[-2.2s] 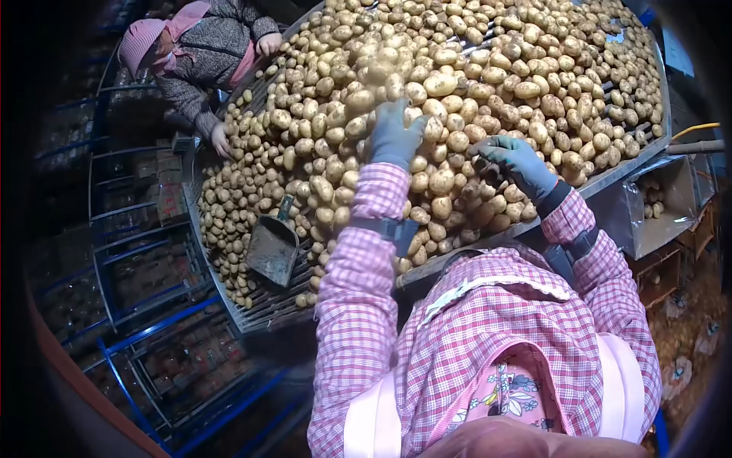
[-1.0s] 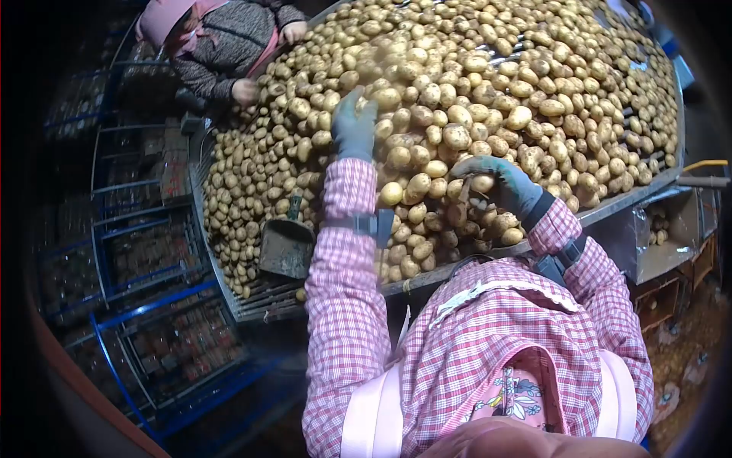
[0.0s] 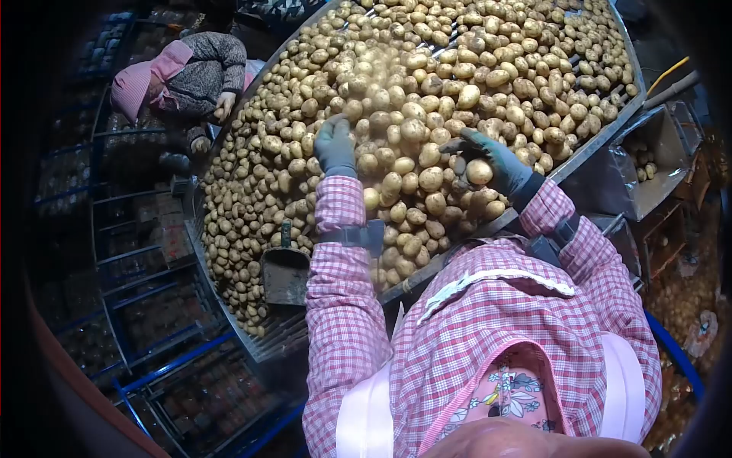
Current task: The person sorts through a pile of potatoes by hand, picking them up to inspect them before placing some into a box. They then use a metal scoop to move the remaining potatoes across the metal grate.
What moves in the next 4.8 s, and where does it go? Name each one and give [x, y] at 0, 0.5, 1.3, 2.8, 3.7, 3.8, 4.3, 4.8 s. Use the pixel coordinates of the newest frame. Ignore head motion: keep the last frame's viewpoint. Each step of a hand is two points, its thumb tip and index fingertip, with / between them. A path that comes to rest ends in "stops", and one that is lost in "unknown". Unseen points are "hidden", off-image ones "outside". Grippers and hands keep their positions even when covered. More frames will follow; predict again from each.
round yellow potato: [479, 172] [493, 169] [658, 145] hidden hidden hidden hidden hidden
yellow potato: hidden hidden hidden [446, 182] [662, 204] [673, 180] hidden hidden
long yellow potato: hidden hidden hidden hidden hidden hidden [494, 99] [509, 93]
left hand: [344, 120]/[344, 116] [408, 97]/[404, 82] [341, 188]/[340, 181] [435, 173]/[445, 171] [496, 174]/[498, 170] [481, 176]/[484, 170] [428, 133]/[421, 118] [437, 105]/[429, 99]
right hand: [469, 130]/[447, 149] [492, 125]/[468, 132] [666, 139]/[663, 133] [457, 190]/[448, 180] [673, 192]/[667, 187] [683, 177]/[678, 169] [494, 97]/[488, 91] [517, 75]/[502, 81]

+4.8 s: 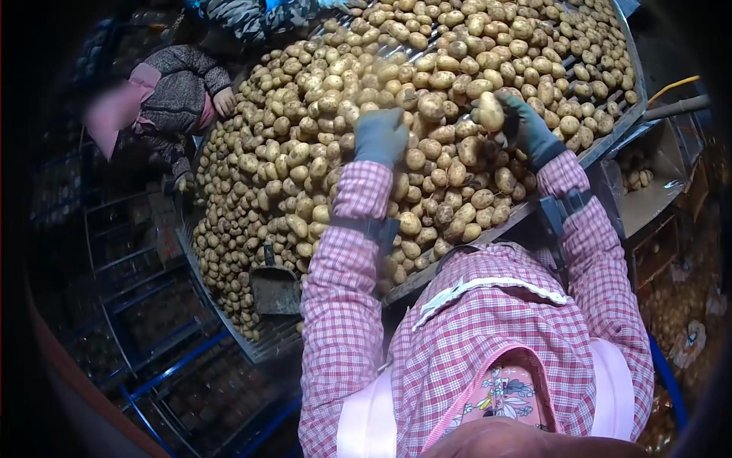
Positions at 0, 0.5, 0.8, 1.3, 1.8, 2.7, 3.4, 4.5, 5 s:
long yellow potato: [489, 111] [511, 123] [533, 138] [547, 156] [559, 184] [546, 225] [553, 221] hidden hidden
oval tan potato: hidden hidden hidden hidden hidden [535, 190] [530, 189] [458, 130] [438, 146]
left hand: [408, 127]/[400, 120] [453, 122]/[448, 98] [457, 121]/[444, 104] [442, 109]/[441, 104] [486, 115]/[468, 99] [537, 203]/[535, 178] [518, 177]/[525, 170] [465, 142]/[458, 112] [433, 159]/[430, 135]
right hand: [499, 92]/[482, 96] [512, 93]/[483, 111] [539, 107]/[507, 117] [568, 134]/[534, 130] [566, 165]/[544, 169] [534, 197]/[524, 194] [539, 200]/[523, 174] [458, 109]/[452, 105] [444, 137]/[430, 128]

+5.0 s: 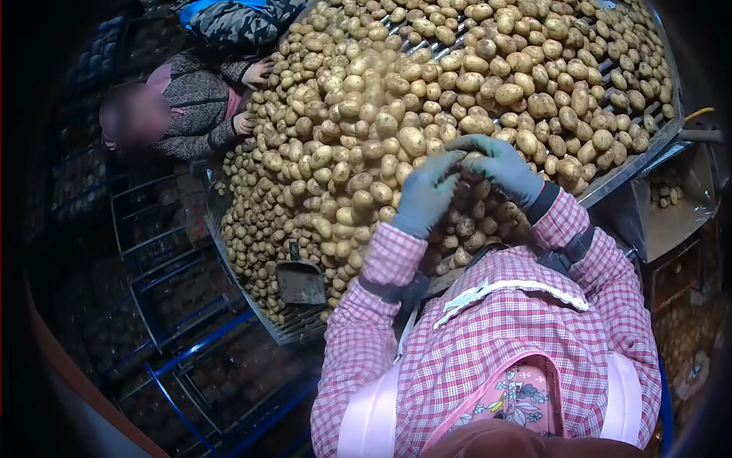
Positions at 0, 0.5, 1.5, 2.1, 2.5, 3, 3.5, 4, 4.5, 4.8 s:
oval tan potato: [460, 165] [428, 141] hidden hidden hidden hidden hidden hidden hidden hidden
left hand: [455, 177]/[452, 150] [421, 142]/[423, 127] [483, 122]/[480, 111] [374, 217]/[340, 203] [440, 142]/[395, 115] [373, 212]/[365, 200] [337, 237]/[318, 230] [353, 191]/[332, 177] [428, 129]/[406, 105] [318, 150]/[311, 135]
right hand: [467, 158]/[452, 146] [496, 168]/[478, 157] [550, 176]/[541, 162] [511, 134]/[506, 121] [459, 184]/[449, 158] [512, 132]/[505, 125] [495, 136]/[488, 131] [427, 121]/[422, 115] [461, 134]/[454, 128] [463, 149]/[456, 145]

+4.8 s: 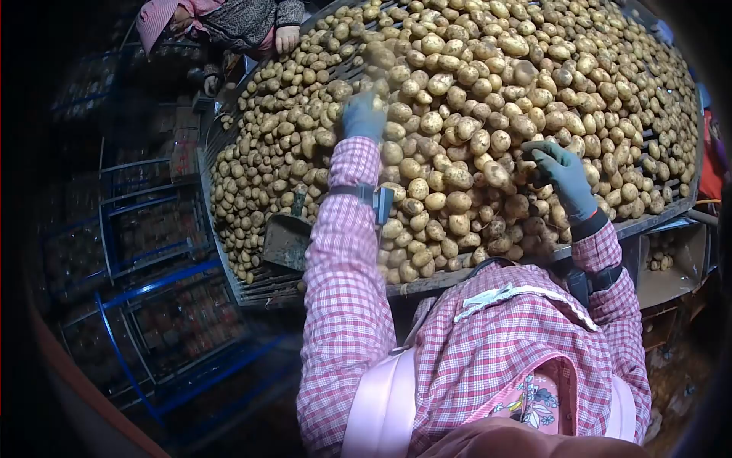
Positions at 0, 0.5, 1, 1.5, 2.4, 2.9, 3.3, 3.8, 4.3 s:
oval yellow potato: hidden [497, 178] [462, 214] [496, 249] hidden hidden hidden hidden hidden
oval tan potato: hidden hidden hidden hidden hidden hidden [392, 197] [482, 203] [504, 217]
left hand: [374, 103]/[372, 86] [402, 160]/[399, 150] [349, 137]/[340, 127] [485, 218]/[490, 204] [336, 202]/[338, 192] [331, 218]/[343, 199] [339, 211]/[342, 204] [399, 161]/[394, 144] [430, 128]/[442, 129]
right hand: [538, 153]/[527, 148] [498, 160]/[489, 170] [465, 193]/[451, 200] [481, 232]/[467, 216] [526, 179]/[514, 169] [409, 202]/[408, 195] [394, 201]/[392, 193] [478, 183]/[467, 178] [498, 195]/[480, 190]

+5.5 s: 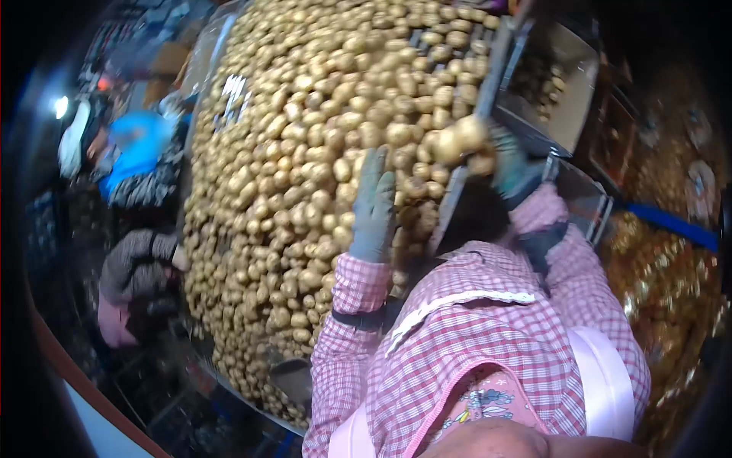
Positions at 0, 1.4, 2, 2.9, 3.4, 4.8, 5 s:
round speckled potato: hidden hidden [290, 170] [314, 165] [330, 161] hidden hidden
oval yellow potato: hidden hidden hidden [274, 110] [307, 146] hidden hidden
left hand: [390, 175]/[386, 150] [241, 172]/[231, 169] [253, 206]/[249, 197] [248, 222]/[239, 216] [280, 185]/[278, 177] [365, 173]/[348, 153] [314, 191]/[304, 181]
right hand: [481, 128]/[458, 131] [296, 204]/[291, 199] [275, 164]/[276, 172] [270, 121]/[272, 112] [307, 142]/[294, 153] [332, 97]/[330, 87] [337, 104]/[336, 95]

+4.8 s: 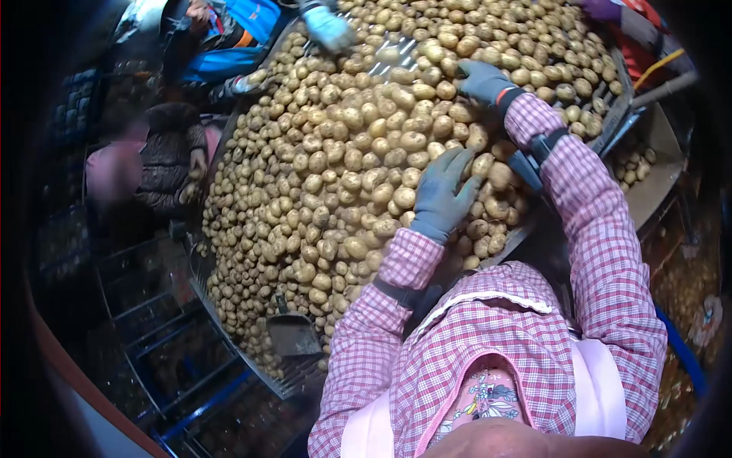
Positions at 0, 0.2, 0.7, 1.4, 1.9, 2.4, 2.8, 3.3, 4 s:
pale oval potato: hidden hidden hidden [409, 179] [419, 198] [438, 198] [517, 162] [515, 99] [616, 168]
oblong yellow potato: hidden hidden hidden hidden hidden hidden hidden [415, 111] [616, 135]
left hand: [473, 179]/[466, 152] [412, 171]/[403, 155] [365, 112]/[354, 102] [396, 183]/[395, 171] [418, 203]/[416, 193] [422, 204]/[426, 195] [427, 107]/[414, 103] [403, 114]/[413, 102] [373, 160]/[374, 153]
right hand: [458, 83]/[456, 72] [459, 92]/[458, 82] [474, 72]/[471, 70] [407, 186]/[397, 173] [422, 216]/[408, 181] [438, 213]/[434, 194] [513, 132]/[496, 139] [493, 69]/[486, 68] [614, 137]/[610, 127]

